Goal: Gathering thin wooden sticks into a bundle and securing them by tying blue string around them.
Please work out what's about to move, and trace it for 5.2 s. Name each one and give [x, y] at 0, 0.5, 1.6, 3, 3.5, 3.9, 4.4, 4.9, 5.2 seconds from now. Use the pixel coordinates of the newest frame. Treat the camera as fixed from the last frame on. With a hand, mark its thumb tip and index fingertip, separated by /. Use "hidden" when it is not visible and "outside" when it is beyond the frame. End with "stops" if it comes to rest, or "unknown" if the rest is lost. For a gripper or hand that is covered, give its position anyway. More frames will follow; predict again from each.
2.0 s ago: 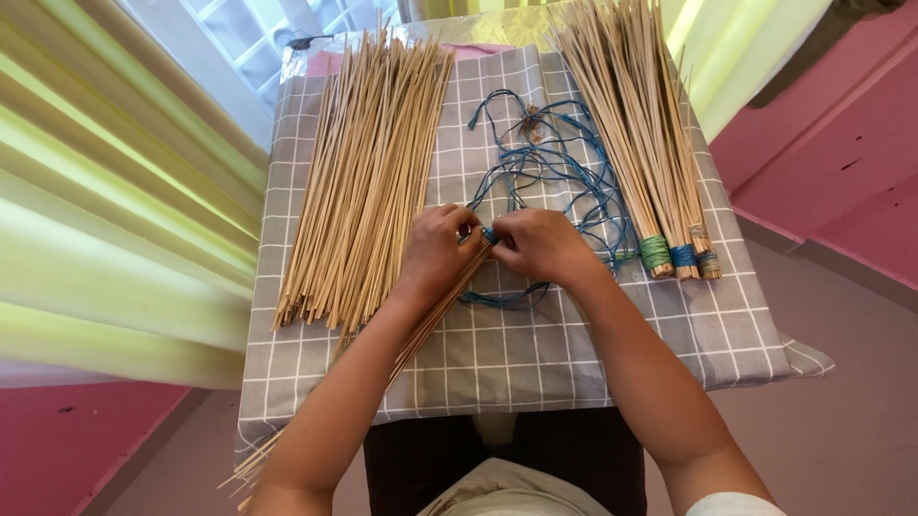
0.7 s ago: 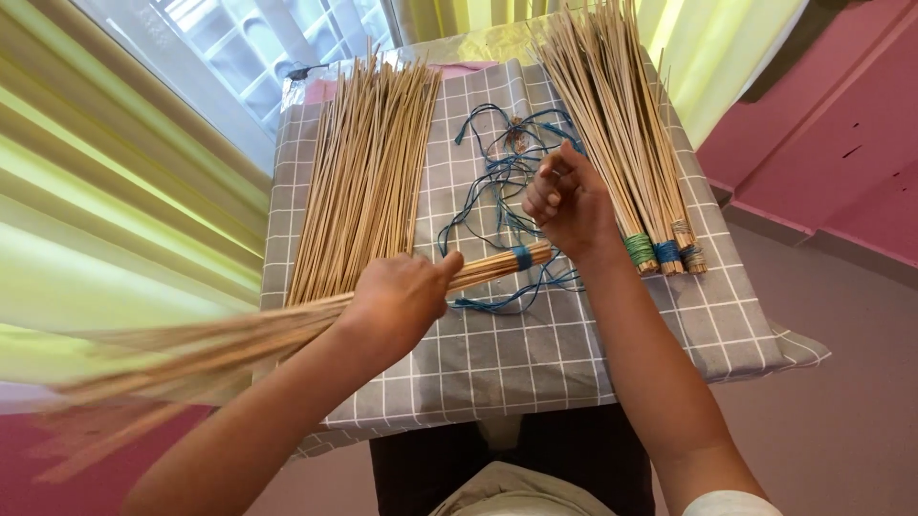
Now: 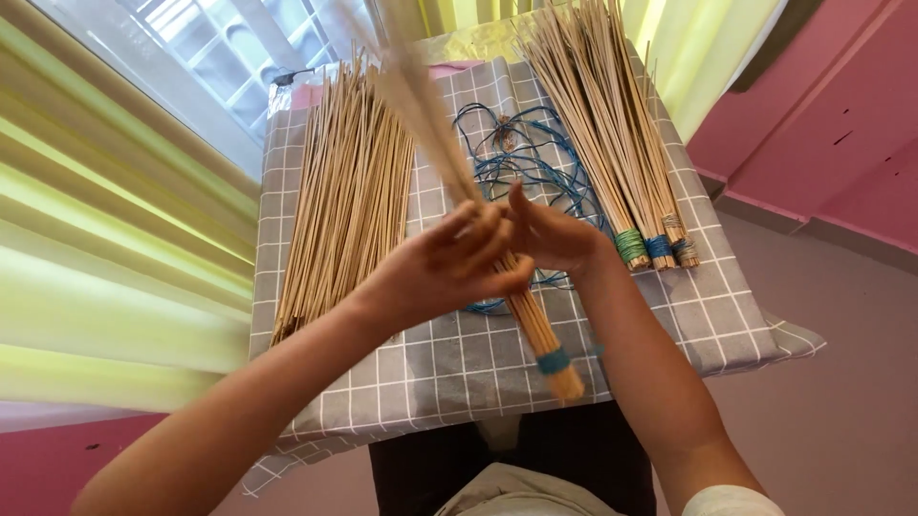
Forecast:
stick bundle tied with blue string: [462, 189] [594, 123] [566, 130] [588, 128] stops
grey checked tablecloth: [488, 308] [488, 308] [488, 308] [445, 213] [452, 219] [451, 221] [456, 229] stops
left hand: [494, 256]/[518, 261] [465, 231]/[464, 202] [306, 171]/[308, 171] [299, 153]/[300, 147] [297, 134]/[291, 134] [295, 125]/[298, 125] [290, 126]/[296, 112] [292, 126]/[292, 126] [298, 125]/[298, 119]
right hand: [506, 176]/[449, 226] [611, 108]/[577, 115] [581, 101]/[601, 89] [578, 100]/[606, 88] [572, 57]/[587, 47] [513, 72]/[503, 74] [519, 72]/[512, 74] [516, 62]/[513, 68] [504, 66]/[509, 70]

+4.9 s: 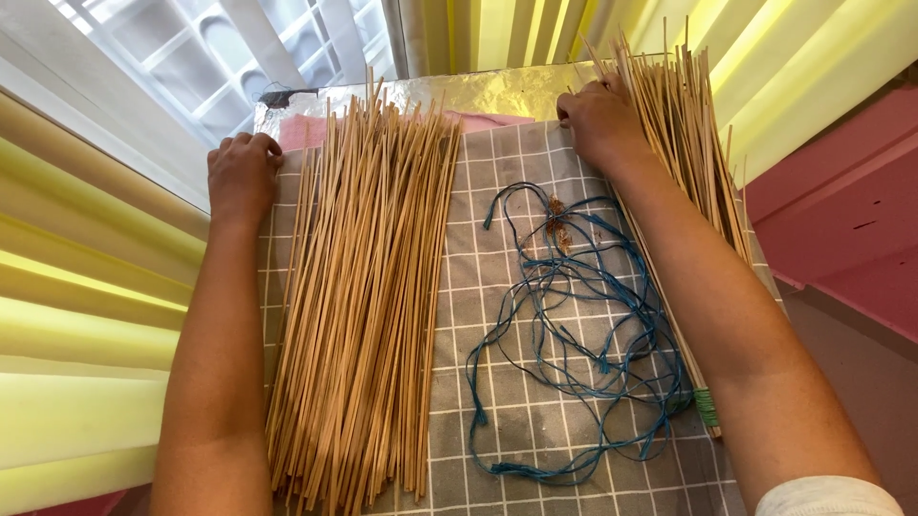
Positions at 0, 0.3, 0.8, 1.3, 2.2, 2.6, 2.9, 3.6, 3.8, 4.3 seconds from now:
left hand: [277, 154]/[277, 154] [285, 154]/[285, 145] [282, 144]/[280, 145] [277, 135]/[276, 127] [280, 150]/[274, 150] [252, 165]/[241, 161] [249, 178]/[245, 185] [242, 176]/[239, 187] [228, 181]/[224, 180] [242, 343]/[260, 338]
right hand: [572, 120]/[564, 123] [558, 124]/[560, 126] [552, 128]/[557, 127] [558, 117]/[562, 113] [558, 125]/[560, 115] [741, 103]/[745, 113] [714, 112]/[719, 132] [722, 120]/[729, 126] [761, 115]/[759, 123] [821, 294]/[774, 301]

